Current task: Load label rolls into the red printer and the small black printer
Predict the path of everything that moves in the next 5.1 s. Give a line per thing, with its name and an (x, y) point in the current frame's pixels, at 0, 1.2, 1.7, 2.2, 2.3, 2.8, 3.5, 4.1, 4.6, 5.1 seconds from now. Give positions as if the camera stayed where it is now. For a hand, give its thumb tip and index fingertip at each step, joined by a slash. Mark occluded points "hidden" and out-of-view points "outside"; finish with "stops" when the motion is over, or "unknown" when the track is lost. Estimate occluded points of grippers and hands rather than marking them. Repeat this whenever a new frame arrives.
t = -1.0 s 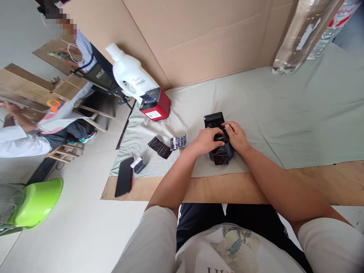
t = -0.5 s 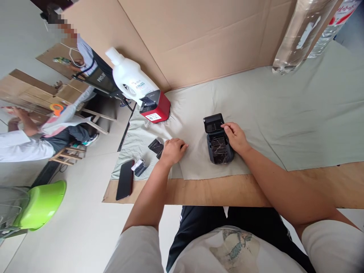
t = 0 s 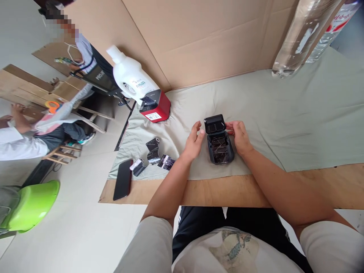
small black printer: (219, 144) (219, 151) (241, 126) (291, 86) stops
red printer with black lid: (155, 107) (155, 107) (155, 107) (155, 107) (155, 107) (155, 107) (170, 102) (218, 127) (219, 131) (221, 132)
left hand: (202, 132)/(203, 128) (216, 143)/(212, 133) (216, 140)/(215, 142) (218, 143)/(216, 144) (218, 143)/(216, 144) (208, 137)/(204, 132) (172, 104)/(146, 92) (229, 140)/(197, 120) (200, 134)/(196, 130) (207, 133)/(207, 120)
right hand: (234, 121)/(229, 125) (215, 139)/(217, 133) (238, 111)/(240, 117) (297, 63)/(298, 69) (288, 70)/(296, 68) (229, 130)/(231, 118) (228, 132)/(229, 119) (232, 142)/(233, 128) (231, 144)/(234, 121) (222, 150)/(225, 138)

